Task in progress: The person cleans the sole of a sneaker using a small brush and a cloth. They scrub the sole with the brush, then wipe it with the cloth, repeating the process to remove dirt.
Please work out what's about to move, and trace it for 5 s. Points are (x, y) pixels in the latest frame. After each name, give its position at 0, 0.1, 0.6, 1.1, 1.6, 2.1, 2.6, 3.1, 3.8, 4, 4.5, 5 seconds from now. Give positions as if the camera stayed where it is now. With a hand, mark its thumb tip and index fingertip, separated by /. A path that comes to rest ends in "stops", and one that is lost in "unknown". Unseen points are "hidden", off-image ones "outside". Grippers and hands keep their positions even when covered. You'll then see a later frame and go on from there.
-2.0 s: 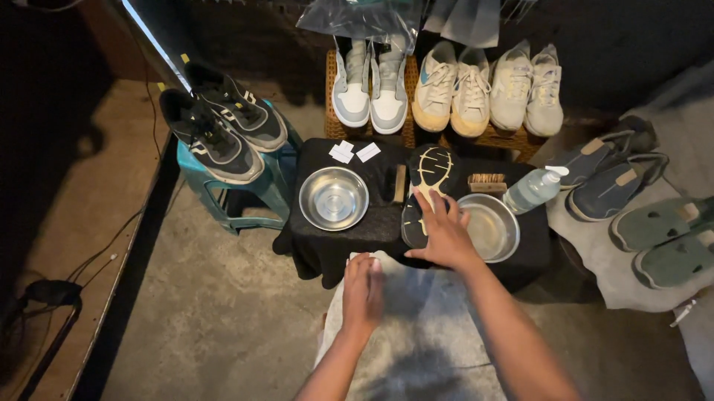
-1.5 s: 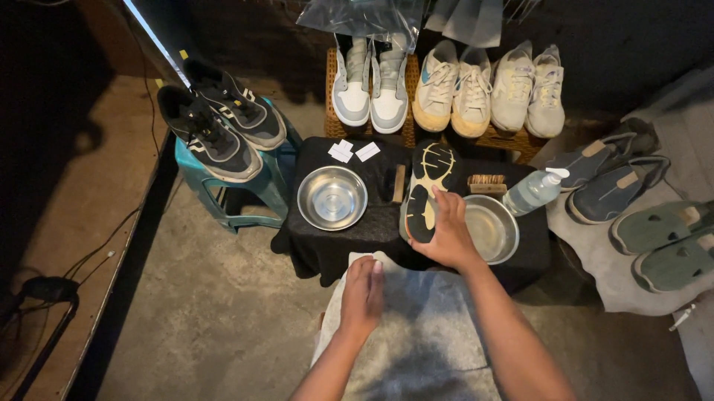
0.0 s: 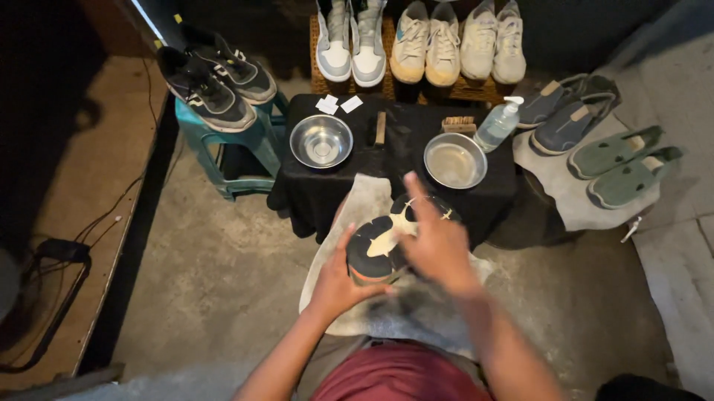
sneaker with black and cream sole: (396, 234) (393, 231) (393, 234) (399, 244) (400, 237) (396, 233) (405, 237) (406, 237) (405, 227) (404, 229) (397, 206) (406, 218)
wooden brush with black bristles: (378, 128) (378, 128) (378, 128) (378, 128) (378, 128) (378, 128) (378, 128) (378, 128) (378, 128) (378, 128) (382, 123) (451, 147)
left hand: (392, 294)/(350, 223) (393, 275)/(351, 215) (382, 289)/(351, 226) (362, 201)/(340, 204) (329, 205)/(322, 212) (387, 268)/(353, 219) (387, 278)/(342, 211) (383, 265)/(353, 216) (364, 260)/(351, 219) (364, 259)/(340, 223) (369, 232)/(361, 199) (371, 231)/(364, 204)
right hand: (395, 234)/(410, 172) (422, 212)/(438, 163) (418, 260)/(406, 171) (418, 272)/(434, 185) (412, 265)/(441, 180) (409, 257)/(440, 179) (500, 237)/(509, 223) (494, 234)/(497, 223) (396, 166)/(395, 119) (380, 157)/(374, 103) (372, 144)/(382, 93) (443, 172)/(454, 118)

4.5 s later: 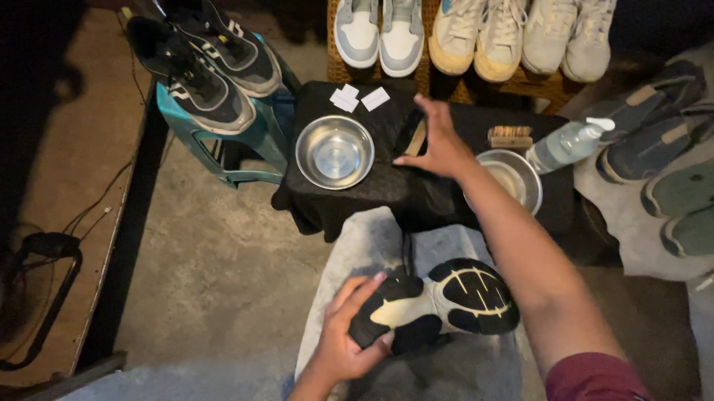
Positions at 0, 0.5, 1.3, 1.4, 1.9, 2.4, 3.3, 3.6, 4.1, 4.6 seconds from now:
sneaker with black and cream sole: (433, 305) (443, 322) (438, 319) (437, 318) (436, 319) (434, 324) (431, 324) (431, 323) (433, 316) (444, 332)
wooden brush with black bristles: (413, 137) (501, 180) (496, 185) (495, 186) (522, 176) (523, 176) (518, 180) (515, 181) (612, 223) outside
left hand: (392, 333)/(383, 276) (395, 338)/(387, 282) (394, 354)/(371, 279) (393, 349)/(371, 278) (392, 347)/(371, 279) (394, 344)/(371, 283) (394, 343)/(370, 282) (392, 341)/(370, 281) (384, 339)/(364, 280) (389, 369)/(345, 279)
right hand: (398, 163)/(417, 98) (486, 212)/(510, 143) (484, 217)/(504, 144) (484, 219)/(501, 147) (499, 199)/(566, 132) (491, 192)/(564, 137) (492, 176)/(581, 147) (489, 181)/(553, 130) (584, 217)/(668, 186) outside

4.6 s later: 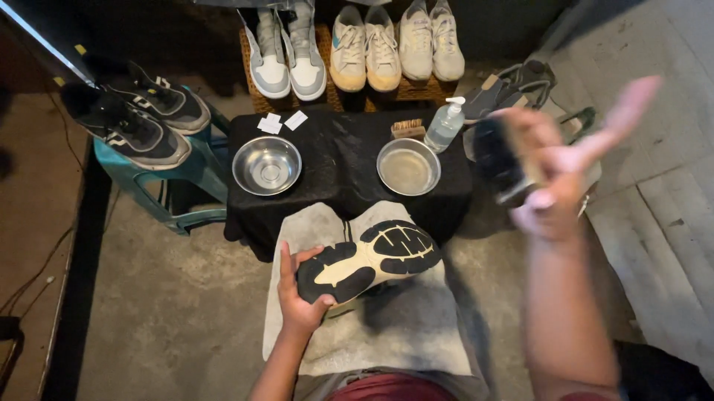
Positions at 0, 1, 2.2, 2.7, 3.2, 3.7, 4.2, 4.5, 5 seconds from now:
sneaker with black and cream sole: (368, 263) (367, 253) (371, 255) (360, 269) (349, 267) (349, 268) (359, 269) stops
wooden brush with black bristles: (511, 159) (400, 149) (404, 157) (370, 248) (363, 254) (366, 256) (396, 252) (396, 256) (382, 266)
left hand: (330, 302)/(282, 242) (357, 270)/(308, 214) (364, 288)/(314, 217) (314, 266)/(293, 233) (307, 261)/(297, 236) (308, 263)/(293, 240) (319, 269)/(301, 246) stops
right hand: (538, 202)/(619, 108) (375, 151)/(429, 102) (374, 168)/(429, 123) (346, 266)/(354, 220) (347, 271)/(357, 239) (345, 270)/(355, 248) (374, 259)/(387, 242) (374, 267)/(385, 250) (359, 275)/(371, 258)

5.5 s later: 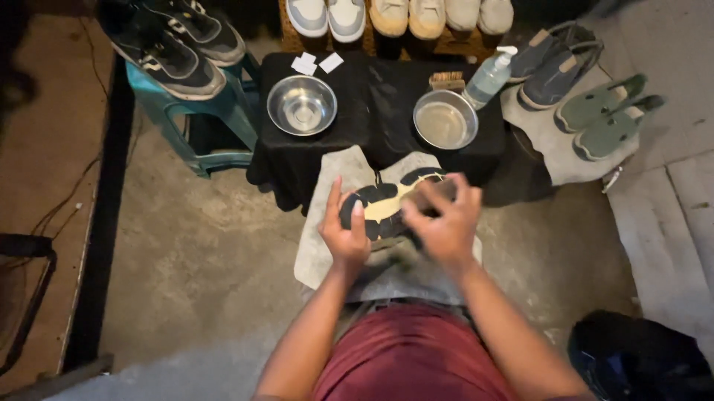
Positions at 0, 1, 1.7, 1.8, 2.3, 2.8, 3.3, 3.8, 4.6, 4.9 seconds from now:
wooden brush with black bristles: (430, 198) (423, 208) (406, 218) (419, 213) (429, 199) (404, 219) (431, 197) (415, 212) (407, 213) (397, 226)
right hand: (406, 205)/(421, 188) (400, 218)/(413, 202) (379, 233)/(392, 215) (394, 224)/(408, 209) (401, 205)/(418, 187) (376, 234)/(389, 213) (407, 207)/(419, 189) (388, 226)/(401, 206) (392, 221)/(396, 215) (374, 241)/(385, 213)

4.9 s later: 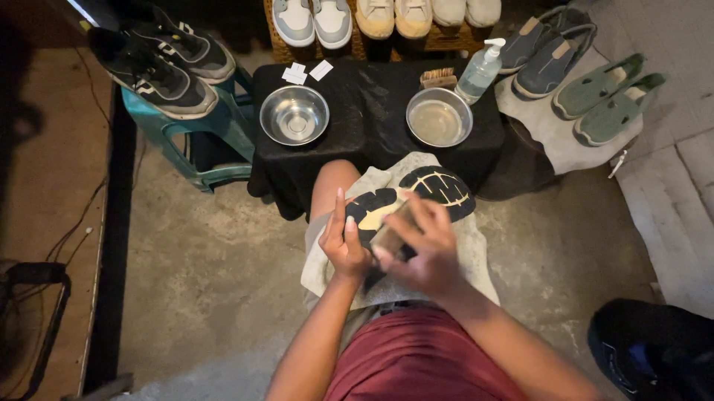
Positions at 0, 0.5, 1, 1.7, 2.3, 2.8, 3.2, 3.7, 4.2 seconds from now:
wooden brush with black bristles: (395, 232) (410, 216) (401, 212) (378, 208) (405, 188) (376, 199) (368, 203) (400, 178) (381, 191)
left hand: (347, 219)/(339, 191) (345, 218)/(339, 191) (343, 225)/(337, 194) (333, 237)/(330, 192) (340, 244)/(327, 195) (350, 250)/(333, 199) (351, 251)/(330, 203) (349, 245)/(328, 201) (352, 244)/(332, 202)
right hand: (373, 249)/(382, 220) (395, 223)/(402, 200) (388, 221)/(393, 192) (359, 222)/(368, 197) (383, 197)/(397, 178) (355, 209)/(369, 187) (348, 215)/(360, 189) (381, 185)/(399, 171) (360, 199)/(377, 180)

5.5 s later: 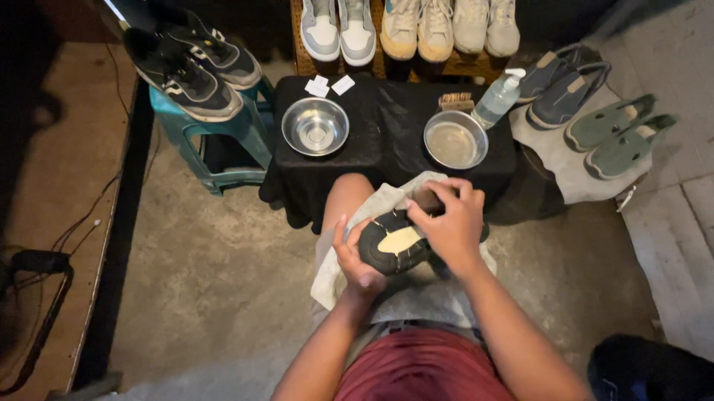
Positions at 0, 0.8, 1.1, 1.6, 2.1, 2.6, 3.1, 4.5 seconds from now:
wooden brush with black bristles: (428, 200) (420, 200) (414, 204) (425, 216) (400, 237) (411, 226) (442, 213) (434, 246)
left hand: (368, 293)/(344, 216) (372, 293)/(350, 219) (369, 286)/(348, 220) (368, 277)/(354, 217) (365, 274)/(353, 216) (362, 277)/(349, 215) (373, 295)/(352, 216) (357, 287)/(335, 211)
right hand: (411, 203)/(427, 190) (403, 203)/(420, 185) (397, 211)/(413, 194) (404, 222)/(421, 205) (378, 246)/(394, 223) (392, 236)/(405, 217) (424, 217)/(440, 203) (411, 255)/(424, 233)

